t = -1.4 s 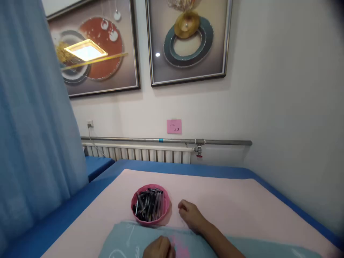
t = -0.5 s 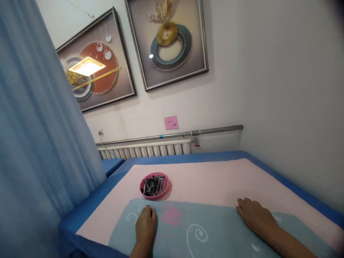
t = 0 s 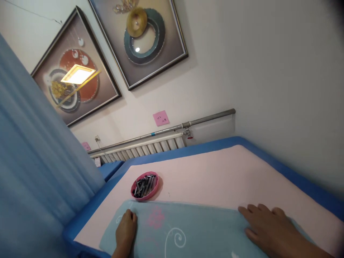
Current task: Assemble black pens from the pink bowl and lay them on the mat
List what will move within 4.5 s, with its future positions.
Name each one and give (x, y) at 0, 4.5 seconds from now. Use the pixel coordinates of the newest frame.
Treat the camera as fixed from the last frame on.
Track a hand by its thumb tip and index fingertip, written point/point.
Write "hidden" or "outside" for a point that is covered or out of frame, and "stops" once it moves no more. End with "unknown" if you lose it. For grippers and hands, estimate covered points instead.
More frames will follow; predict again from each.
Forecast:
left hand: (134, 212)/(134, 218) (152, 177)/(153, 178)
right hand: (249, 223)/(238, 216) (171, 179)/(171, 183)

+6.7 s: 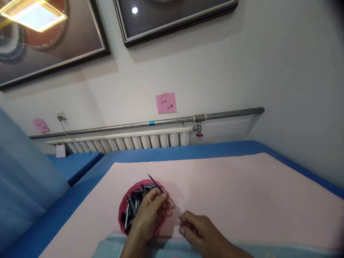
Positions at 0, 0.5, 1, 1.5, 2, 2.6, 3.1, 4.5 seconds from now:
clear pen barrel: (183, 219) (183, 222) (183, 221) (189, 222) (192, 221) (191, 224) (189, 234) (191, 231)
black ink refill: (160, 188) (160, 188) (158, 190) (179, 199) (187, 206) (186, 207) (181, 212) hidden
black rubber pen grip: hidden hidden hidden hidden hidden hidden (162, 197) (180, 206)
left hand: (167, 192)/(164, 196) (168, 193)/(165, 198) (169, 193)/(166, 199) (176, 201)/(175, 205) (135, 189)/(134, 193) (153, 206)/(152, 209) (164, 193)/(163, 190) (183, 202)/(182, 207)
right hand: (181, 228)/(186, 233) (181, 230)/(188, 235) (182, 231)/(188, 236) (183, 223)/(188, 229) (183, 215)/(189, 224) (183, 216)/(189, 225) (181, 227)/(187, 234) (182, 221)/(190, 231)

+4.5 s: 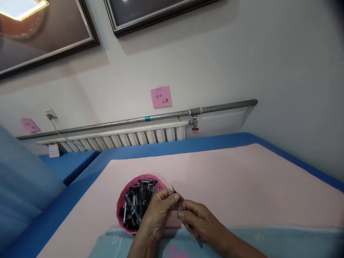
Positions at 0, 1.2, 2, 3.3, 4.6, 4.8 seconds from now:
clear pen barrel: (188, 221) (194, 200) (193, 203) stops
black rubber pen grip: (177, 198) (189, 181) (188, 182) (187, 183) stops
left hand: (180, 194)/(179, 199) (117, 183)/(118, 181) (122, 212)/(126, 209) (137, 203)/(137, 201) (131, 216)/(136, 216) (132, 217)/(134, 216)
right hand: (179, 212)/(187, 221) (185, 190)/(192, 203) (185, 191)/(192, 204) (185, 192)/(191, 203) (185, 194)/(191, 205) (184, 195)/(192, 205)

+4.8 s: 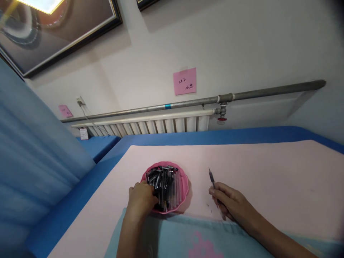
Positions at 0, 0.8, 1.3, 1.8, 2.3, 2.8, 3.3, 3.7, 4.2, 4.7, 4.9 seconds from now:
clear pen barrel: (218, 197) (217, 199) (222, 194) (229, 190) (229, 191) (225, 192) (223, 191) (224, 189) (222, 189) (221, 194) (216, 195)
black rubber pen grip: (212, 177) (210, 179) (247, 192) (254, 192) (253, 195) (248, 195) (243, 187) (242, 184) (236, 182) (222, 177) (216, 178)
black pen end cap: hidden (161, 183) (190, 187) (197, 185) (198, 186) (198, 189) (202, 194) (204, 193) (212, 201) (219, 209) (215, 213)
left hand: (154, 198)/(155, 197) (161, 183)/(162, 183) (192, 189)/(190, 186) (199, 188)/(195, 186) (199, 185)/(197, 187) (199, 180)/(198, 195) (197, 180)/(205, 201) (205, 187)/(203, 193) (210, 194)/(205, 206) (224, 215)/(223, 213) (200, 189)/(200, 195)
right hand: (209, 187)/(219, 199) (207, 190)/(216, 201) (220, 192)/(218, 189) (224, 188)/(221, 186) (222, 189)/(217, 186) (218, 192)/(214, 188) (220, 185)/(218, 190) (219, 183)/(219, 189) (219, 180)/(220, 189) (214, 181)/(216, 191) (209, 183)/(211, 196)

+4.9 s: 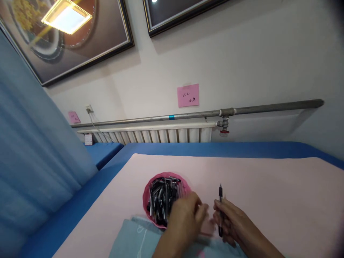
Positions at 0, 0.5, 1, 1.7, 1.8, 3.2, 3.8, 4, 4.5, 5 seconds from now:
clear pen barrel: (221, 211) (220, 216) (216, 215) (216, 216) (216, 217) (207, 235) (209, 234) (210, 234) (209, 233) (211, 230)
black rubber pen grip: (221, 192) (219, 195) (215, 195) (214, 196) (214, 196) (197, 214) (198, 212) (200, 211) (198, 210) (201, 208)
black pen end cap: (220, 231) (221, 241) (218, 240) (218, 240) (218, 241) outside outside outside stops
silver pen tip cone: hidden hidden hidden hidden hidden (188, 194) (194, 199) (196, 197) (196, 199) (198, 197)
left hand: (204, 203)/(204, 209) (150, 183)/(153, 183) (146, 190)/(152, 190) (166, 204)/(168, 196) (165, 205)/(168, 196) (190, 195)/(186, 192) (193, 194)/(188, 191) (197, 196)/(192, 194) (196, 194)/(192, 193) (200, 195)/(195, 195)
right hand: (214, 197)/(216, 212) (209, 207)/(213, 219) (208, 206)/(214, 220) (209, 208)/(212, 218) (209, 208)/(212, 217) (200, 235)/(208, 244) (200, 229)/(206, 240) (201, 229)/(207, 240) (201, 228)/(207, 239) (202, 226)/(206, 234)

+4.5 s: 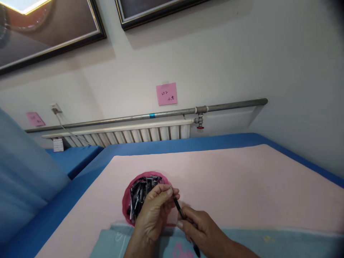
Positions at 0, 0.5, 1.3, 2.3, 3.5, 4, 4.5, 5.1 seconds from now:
clear pen barrel: (186, 224) (187, 220) (192, 223) (190, 227) (189, 226) (189, 220) (191, 210) (191, 214)
black rubber pen grip: (177, 204) (179, 202) (182, 202) (179, 204) (181, 204) (183, 199) (184, 193) (184, 195)
black pen end cap: (197, 251) (197, 249) hidden (202, 255) hidden hidden hidden hidden
silver pen tip cone: (173, 194) (176, 192) (176, 190) hidden hidden hidden (181, 185) (180, 186)
left hand: (173, 190)/(170, 189) (177, 190)/(173, 190) (177, 191)/(178, 191) (177, 187)/(176, 196) (180, 190)/(178, 196) (181, 191)/(177, 197) (154, 180)/(156, 178) (143, 190)/(142, 194)
right hand: (179, 221)/(184, 229) (180, 218)/(184, 225) (184, 216)/(185, 226) (181, 216)/(187, 228) (182, 214)/(186, 226) unknown

